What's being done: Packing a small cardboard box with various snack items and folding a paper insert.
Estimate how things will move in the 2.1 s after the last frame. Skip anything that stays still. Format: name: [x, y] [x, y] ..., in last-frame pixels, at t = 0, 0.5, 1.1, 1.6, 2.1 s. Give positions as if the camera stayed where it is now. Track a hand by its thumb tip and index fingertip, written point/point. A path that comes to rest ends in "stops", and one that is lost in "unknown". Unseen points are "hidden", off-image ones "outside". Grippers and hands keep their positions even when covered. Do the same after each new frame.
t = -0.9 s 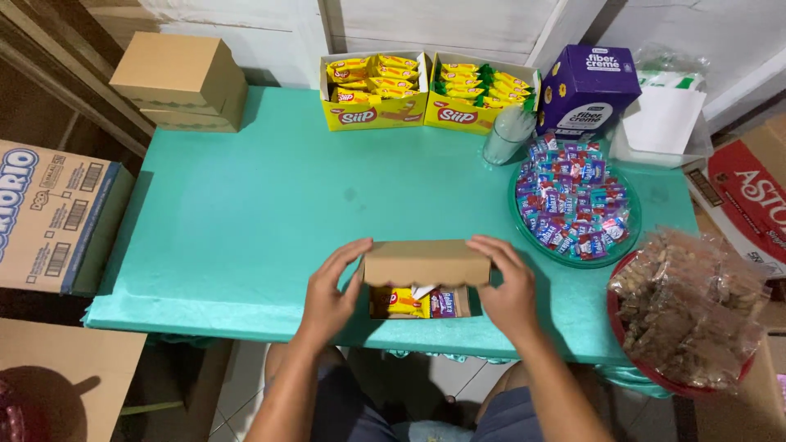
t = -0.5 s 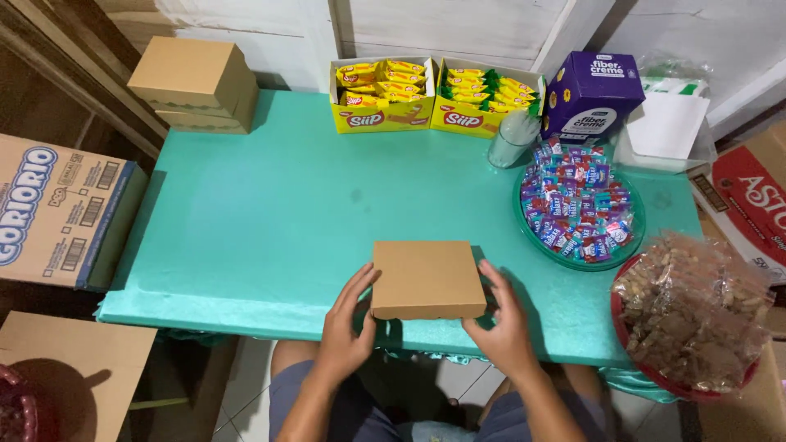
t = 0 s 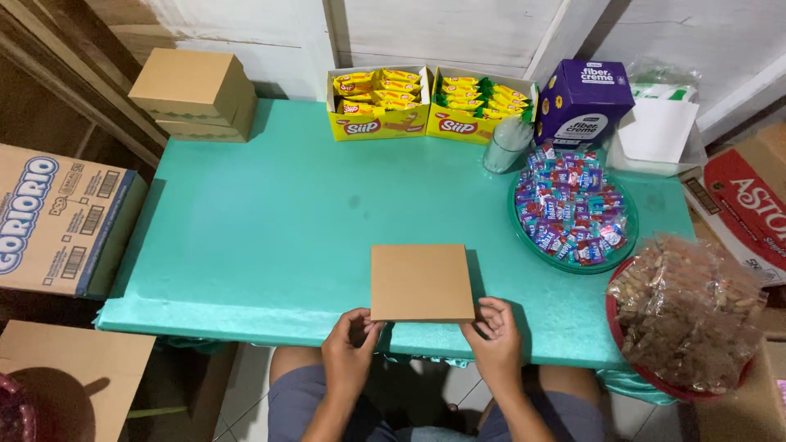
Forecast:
small brown cardboard snack box: [421, 284] [421, 285] [422, 285] [424, 293] [404, 252]
left hand: [379, 326]/[371, 313] [379, 310]/[377, 295] [380, 314]/[379, 296] [378, 315]/[378, 295] [341, 284]/[343, 267]
right hand: [464, 322]/[478, 303] [469, 310]/[475, 296] [467, 302]/[466, 292] [471, 315]/[476, 292] [447, 282]/[454, 252]

